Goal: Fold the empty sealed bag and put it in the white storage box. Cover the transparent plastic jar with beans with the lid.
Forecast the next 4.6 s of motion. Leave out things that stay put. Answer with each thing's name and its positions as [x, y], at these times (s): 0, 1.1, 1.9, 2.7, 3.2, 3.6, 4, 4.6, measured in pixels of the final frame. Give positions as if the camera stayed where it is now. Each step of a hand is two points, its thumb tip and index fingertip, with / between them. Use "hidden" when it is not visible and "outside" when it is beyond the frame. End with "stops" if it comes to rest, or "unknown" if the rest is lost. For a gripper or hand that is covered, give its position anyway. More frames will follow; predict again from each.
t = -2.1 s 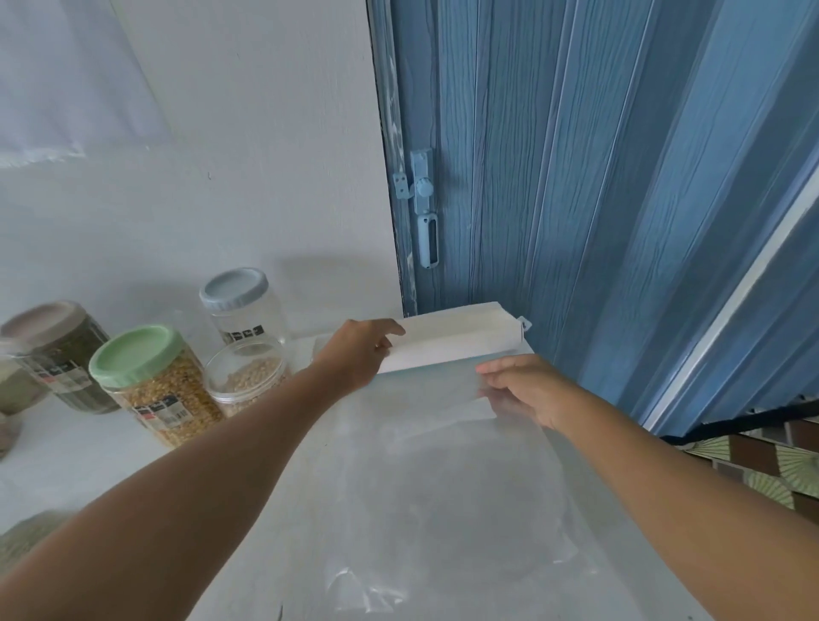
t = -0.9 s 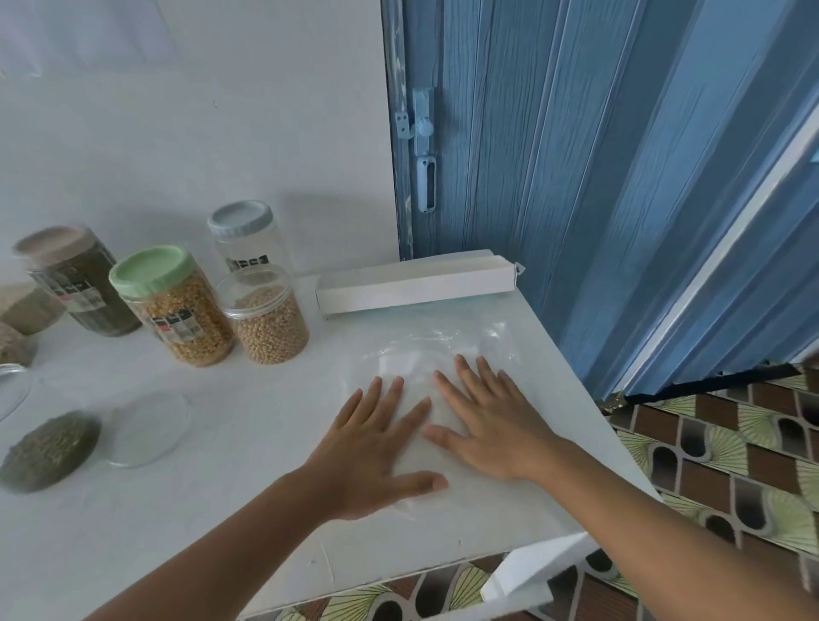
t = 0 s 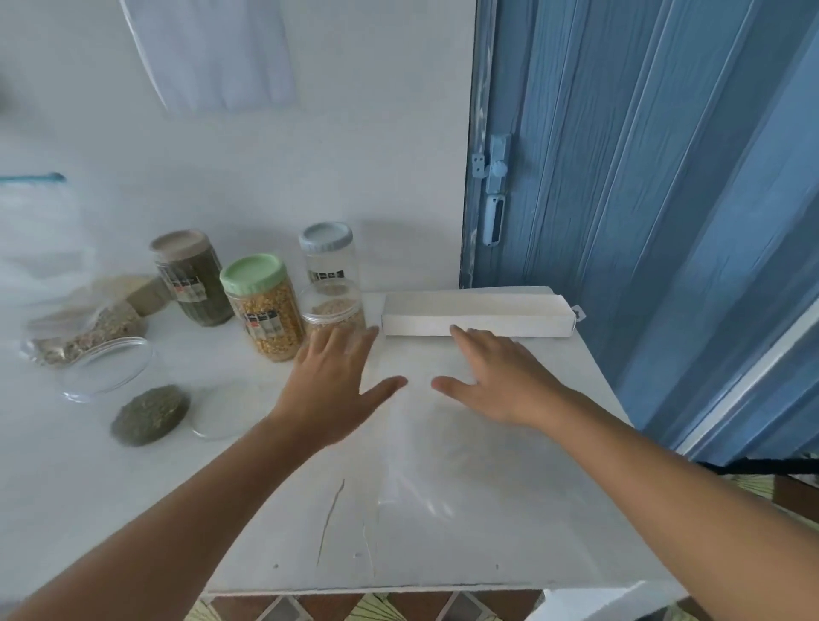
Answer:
clear jar with green beans: [132, 394] [125, 398] [160, 401] [158, 403] [151, 404] [127, 397] [123, 391] [122, 386]
clear round lid: [228, 408] [212, 410] [118, 363] [120, 367] [120, 365] [103, 361] [109, 356] [103, 353]
left hand: [405, 375]/[372, 324] [111, 398]/[98, 346] [147, 410]/[150, 349] [148, 415]/[147, 356] [147, 414]/[143, 358] [127, 405]/[119, 353] [126, 399]/[119, 349] [130, 397]/[118, 345]
right hand: [435, 376]/[453, 323] [183, 449]/[232, 364] [78, 403]/[135, 307] [102, 409]/[121, 323] [63, 388]/[162, 336] [62, 381]/[156, 330] [95, 363]/[156, 323] [76, 378]/[159, 332]

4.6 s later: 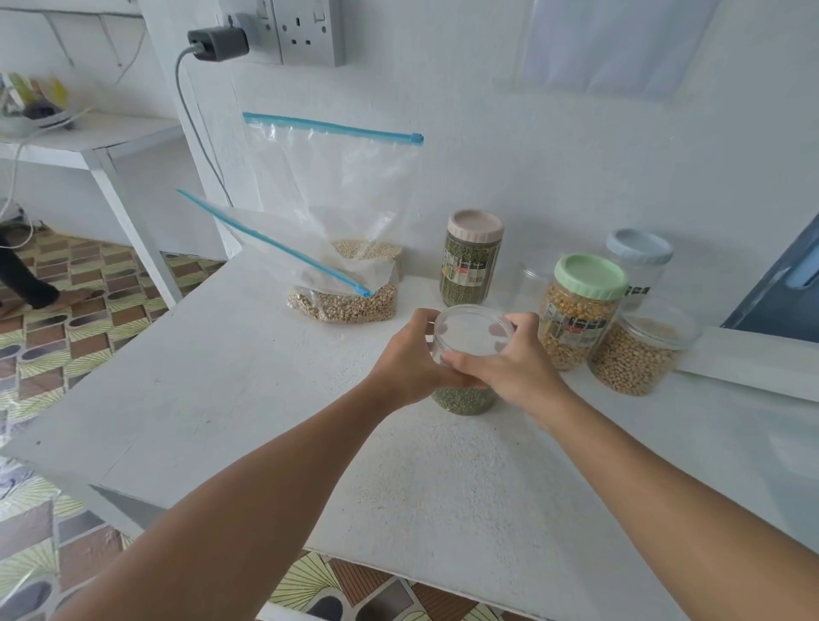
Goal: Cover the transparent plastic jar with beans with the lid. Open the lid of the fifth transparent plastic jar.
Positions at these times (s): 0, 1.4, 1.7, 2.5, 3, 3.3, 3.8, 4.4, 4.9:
clear jar with green beans: [467, 369] [451, 327] [454, 323] [439, 323] [430, 329] stops
clear round lid: [472, 333] [452, 291] [457, 289] [445, 281] [421, 280] stops
green-lidded jar of corn: [580, 311] [580, 311] [580, 311] [550, 309] [506, 306] [505, 306] [505, 307] [503, 308] [537, 287]
empty clear plastic jar: [534, 282] [534, 282] [534, 282] [534, 282] [534, 282] [534, 282] [558, 289] [562, 345] [563, 364]
clear round lid: hidden [553, 268] [553, 268] [553, 268] [553, 268] [553, 268] [558, 269] [555, 322] [549, 346]
left hand: [484, 384]/[450, 322] [457, 335]/[427, 275] [471, 328]/[459, 276] [454, 315]/[455, 281] [510, 321]/[517, 240] [514, 308]/[520, 262] [514, 309]/[517, 263] [509, 313]/[518, 265] [531, 291]/[547, 252]
right hand: [444, 353]/[497, 319] [431, 304]/[471, 282] [491, 292]/[509, 269] [537, 302]/[562, 266] [537, 279]/[555, 237] [548, 305]/[558, 261] [540, 294]/[552, 270] [561, 331]/[557, 306] [568, 360]/[559, 318]

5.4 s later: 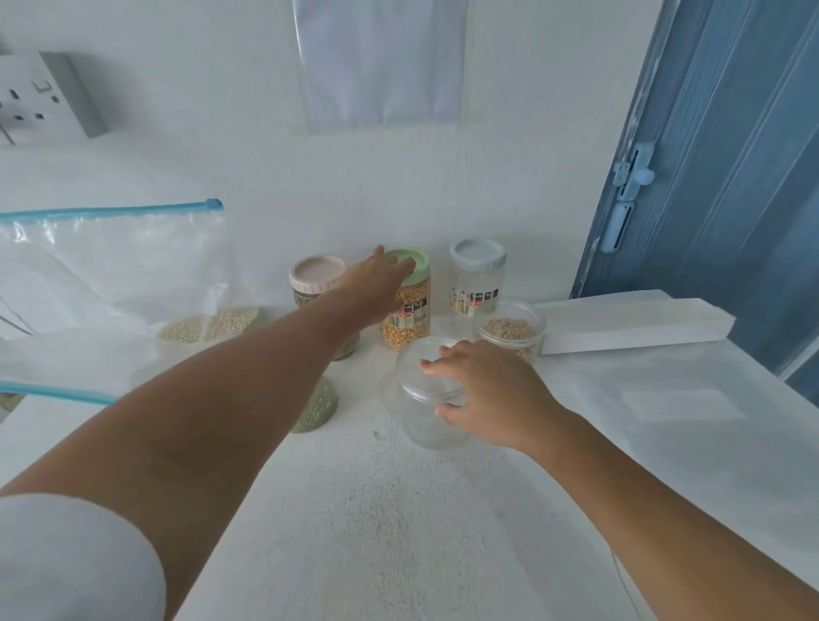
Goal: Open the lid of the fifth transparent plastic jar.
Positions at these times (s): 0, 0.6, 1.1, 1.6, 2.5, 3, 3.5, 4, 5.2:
clear jar with green beans: [311, 399] [304, 384] [330, 376] stops
clear round lid: [279, 353] [293, 351] [327, 348] stops
empty clear plastic jar: [434, 397] [414, 389] [405, 399] [407, 426] [414, 441] [414, 442] [417, 440] [392, 438] [399, 452]
clear round lid: [433, 368] [412, 360] [403, 376] [403, 398] [409, 407] [408, 407] [402, 363] [486, 433] hidden
left hand: [396, 310]/[405, 267] [317, 378]/[302, 350] [413, 463]/[360, 384] [432, 466]/[385, 394] [426, 481]/[396, 400] [424, 483]/[397, 399] [417, 488]/[397, 397] [399, 496]/[378, 400] [103, 475]/[42, 426]
right hand: [433, 397]/[417, 351] [416, 396]/[397, 351] [388, 405]/[388, 350] [377, 439]/[411, 363] [389, 460]/[387, 368] [391, 467]/[381, 361] [388, 424]/[376, 326] [464, 459]/[503, 409] [190, 451]/[217, 354]

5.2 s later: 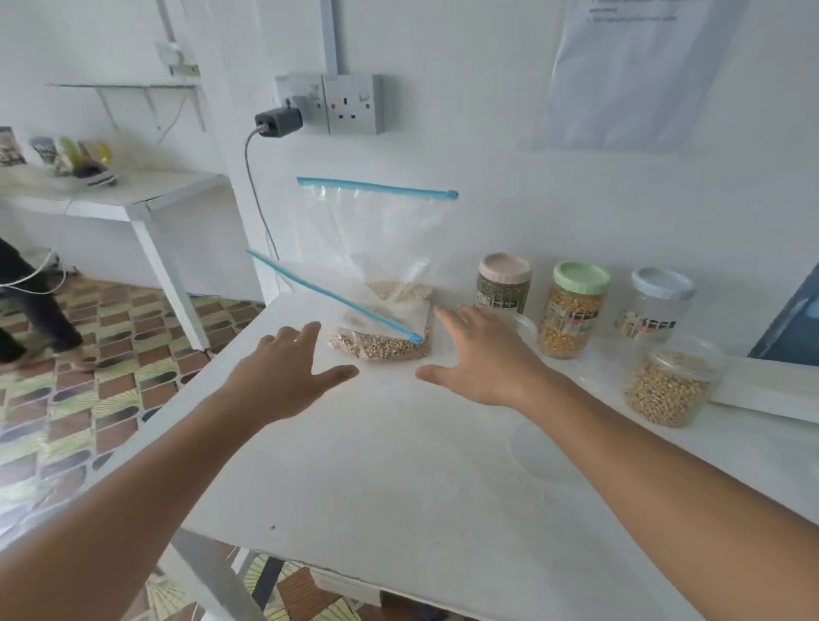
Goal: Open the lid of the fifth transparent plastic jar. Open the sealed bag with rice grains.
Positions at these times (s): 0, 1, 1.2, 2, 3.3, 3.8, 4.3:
labelled zip bag of grains: [369, 320] [378, 290] [379, 293] [375, 301] [378, 307] [377, 312] [375, 300]
left hand: [354, 365]/[315, 322] [297, 212]/[298, 199] [304, 205]/[301, 187] [427, 198]/[430, 195] [312, 203]/[312, 192] [350, 229]/[361, 254] [304, 225]/[297, 232]
right hand: [416, 366]/[437, 305] [444, 202]/[437, 212] [440, 205]/[436, 213] [427, 220]/[428, 216] [391, 229]/[396, 234] [372, 254]/[399, 257] [396, 199]/[406, 221]

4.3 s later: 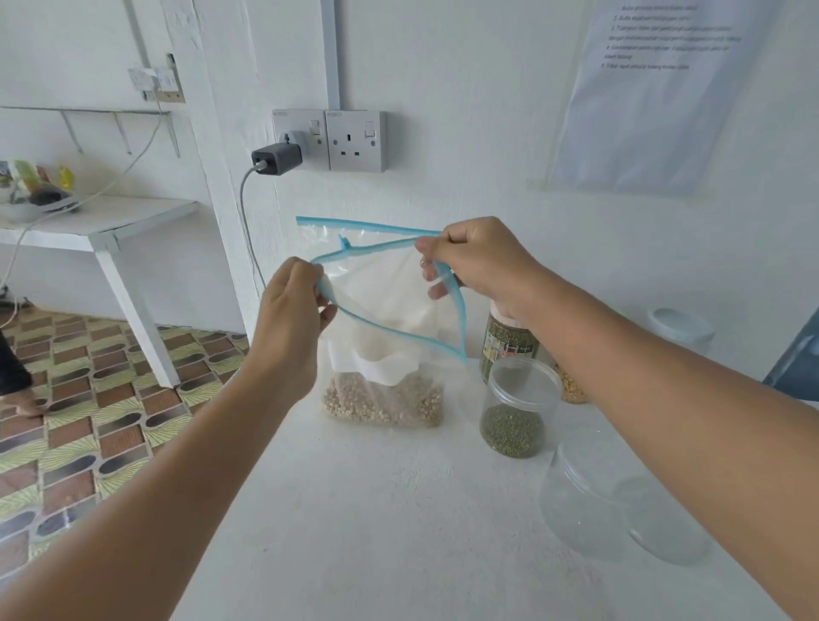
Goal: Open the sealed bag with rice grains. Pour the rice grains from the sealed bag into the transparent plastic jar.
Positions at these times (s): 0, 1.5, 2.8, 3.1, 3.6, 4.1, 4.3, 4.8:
labelled zip bag of grains: [384, 348] [435, 427] [410, 394] [423, 414] [432, 416] stops
left hand: [317, 278]/[313, 289] [336, 396]/[355, 391] [332, 341]/[341, 330] [335, 362]/[355, 348] [338, 351]/[354, 341] [338, 330]/[338, 326] [330, 326]/[337, 317] [326, 314]/[330, 293]
right hand: [420, 247]/[430, 271] [457, 309]/[432, 317] [483, 333]/[476, 305] [511, 363]/[493, 342] [526, 374]/[501, 342] [535, 371]/[512, 345] [540, 373]/[516, 345] [549, 376]/[526, 348]

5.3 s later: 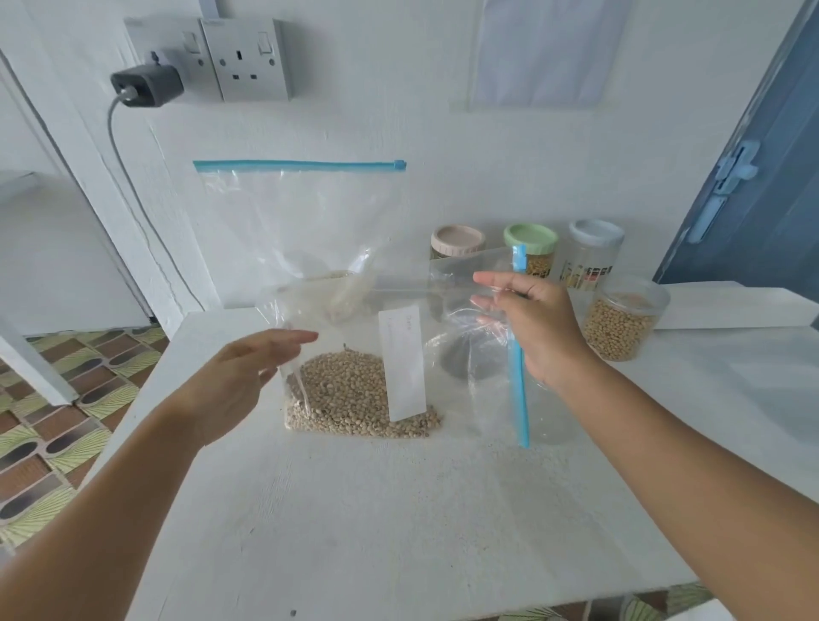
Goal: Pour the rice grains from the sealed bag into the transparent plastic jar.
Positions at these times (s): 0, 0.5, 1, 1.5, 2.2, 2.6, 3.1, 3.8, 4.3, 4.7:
labelled zip bag of grains: [404, 359] [388, 358] [383, 362] [385, 362] [372, 360] [374, 358] [353, 316] [401, 231] [456, 232] [462, 233]
left hand: [293, 353]/[313, 338] [289, 341]/[292, 323] [248, 286]/[245, 274] [263, 338]/[277, 339] [286, 350]/[294, 330] [287, 351]/[300, 335] [259, 298]/[262, 282] [294, 193]/[295, 177] [362, 179]/[362, 164] [375, 168]/[375, 153]
right hand: [504, 301]/[478, 276] [489, 295]/[465, 276] [486, 303]/[457, 279] [486, 304]/[460, 282] [443, 353]/[424, 322] [460, 323]/[437, 317] [450, 281]/[438, 269] [519, 187]/[512, 172] [570, 212]/[567, 193] [572, 221]/[568, 201]

